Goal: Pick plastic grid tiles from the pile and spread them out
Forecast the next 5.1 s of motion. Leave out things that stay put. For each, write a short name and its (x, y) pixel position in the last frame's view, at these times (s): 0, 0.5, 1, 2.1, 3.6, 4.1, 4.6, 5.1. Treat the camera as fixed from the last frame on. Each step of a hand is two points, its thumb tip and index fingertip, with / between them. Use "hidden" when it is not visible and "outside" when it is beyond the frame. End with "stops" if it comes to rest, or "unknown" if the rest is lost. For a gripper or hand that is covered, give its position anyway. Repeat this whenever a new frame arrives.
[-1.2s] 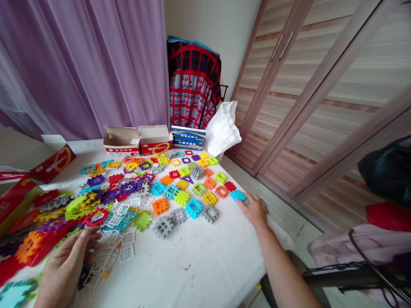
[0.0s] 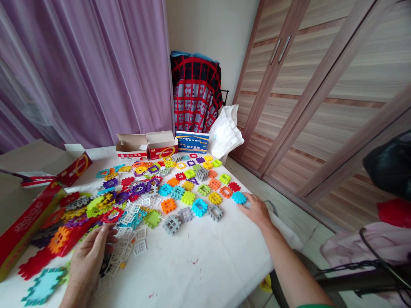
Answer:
purple open frame tile: hidden hidden hidden hidden hidden (132, 191) (144, 194) (151, 193)
left hand: (112, 225)/(113, 227) (103, 233)/(105, 231) (99, 254)/(101, 243) (105, 253)/(103, 243) (152, 197)/(147, 183) (133, 185)/(138, 181) (142, 189)/(143, 186) (142, 193)/(153, 188)
right hand: (240, 203)/(241, 194) (248, 197)/(247, 195) (252, 198)/(250, 192) (170, 213)/(164, 208) (201, 160)/(198, 159) (191, 163)/(187, 164) (167, 187)/(162, 185) (152, 201)/(157, 187)

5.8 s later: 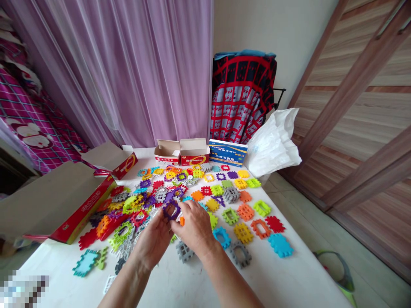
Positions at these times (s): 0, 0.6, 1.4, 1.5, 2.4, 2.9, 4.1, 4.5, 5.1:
purple open frame tile: (171, 210) (225, 173) hidden hidden (214, 177) (214, 177) (214, 177) hidden hidden
purple open frame tile: hidden hidden hidden hidden (176, 189) (169, 192) (186, 196) (218, 176) (220, 175)
left hand: (164, 209)/(173, 205) (148, 230)/(148, 217) (145, 232)/(146, 220) (145, 233)/(146, 220) (147, 229)/(150, 217) (147, 229)/(150, 218) (131, 227)/(142, 226) (135, 232)/(143, 229) unknown
right hand: (174, 221)/(177, 210) (221, 177)/(228, 171) (218, 177)/(225, 174) (218, 177)/(225, 175) (180, 191)/(180, 189) (174, 195)/(173, 193) (186, 201)/(190, 193) (220, 174)/(227, 175) (219, 177)/(228, 177)

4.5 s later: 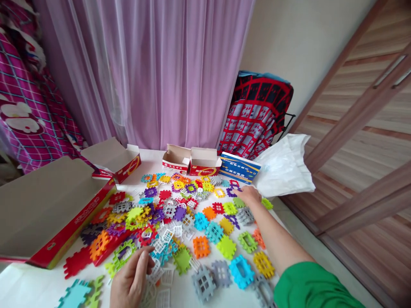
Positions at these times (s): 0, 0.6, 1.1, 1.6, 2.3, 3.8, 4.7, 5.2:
purple solid tile: (180, 213) (180, 213) (180, 213) (179, 214) (186, 217) (173, 260) (245, 189) (243, 190)
right hand: (233, 189)/(239, 192) (230, 193)/(238, 193) (232, 190)/(237, 191) (181, 217)/(182, 209) (188, 224)/(186, 212) (180, 265)/(180, 249) (244, 191)/(249, 189) (243, 191)/(247, 190)

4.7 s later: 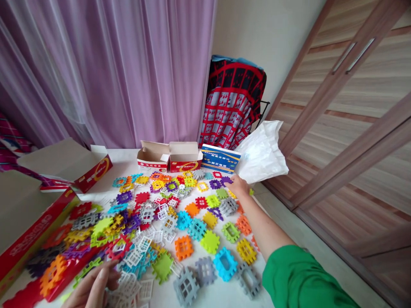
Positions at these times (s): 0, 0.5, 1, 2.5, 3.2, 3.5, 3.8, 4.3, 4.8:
purple open frame tile: hidden hidden hidden (137, 256) (181, 213) (214, 184) stops
right hand: (226, 183)/(231, 180) (225, 183)/(230, 181) (224, 180)/(223, 179) (147, 241)/(151, 252) (178, 215)/(179, 209) (216, 183)/(219, 183) (215, 185)/(219, 186) (213, 187)/(219, 183) (211, 186)/(218, 182)

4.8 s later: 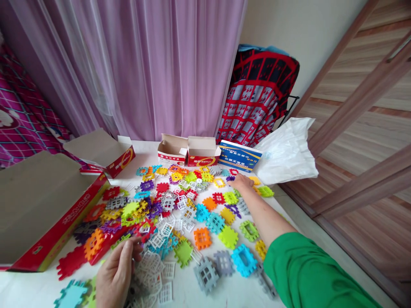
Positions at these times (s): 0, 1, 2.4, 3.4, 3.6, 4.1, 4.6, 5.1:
gray four-hole grid tile: (168, 201) (169, 203) (198, 243) (235, 283) (224, 286) (217, 290) (218, 292) (225, 263)
left hand: (133, 243)/(138, 241) (132, 240)/(142, 238) (146, 252)/(155, 248) (145, 250)/(152, 248) stops
right hand: (228, 182)/(236, 178) (170, 210)/(170, 204) (196, 256)/(201, 247) (225, 280)/(232, 274) (216, 287)/(223, 281) (210, 292)/(217, 283) (215, 295)/(217, 291) (218, 292)/(215, 298)

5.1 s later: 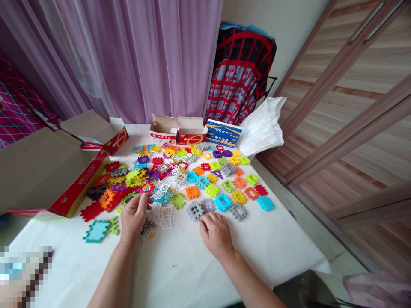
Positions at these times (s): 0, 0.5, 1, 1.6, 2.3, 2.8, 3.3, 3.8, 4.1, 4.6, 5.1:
gray open frame tile: hidden hidden (164, 169) (163, 169) (169, 198) (185, 214) (249, 216) (249, 218) (249, 217) (235, 212) (235, 212)
left hand: (147, 193)/(152, 196) (132, 192)/(139, 194) (138, 190)/(144, 194) (139, 190)/(146, 196) (166, 199)/(163, 209) (175, 206)/(172, 217) (168, 200)/(172, 206) (165, 198)/(169, 203) (151, 193)/(156, 195) (118, 191)/(109, 186) (134, 175)/(125, 172)
right hand: (203, 221)/(201, 224) (205, 198)/(203, 201) (167, 174)/(164, 167) (168, 172)/(163, 169) (174, 201)/(173, 192) (181, 219)/(186, 203) (243, 216)/(247, 208) (241, 216)/(244, 207) (241, 215)/(247, 206) (230, 206)/(228, 198) (229, 210)/(227, 204)

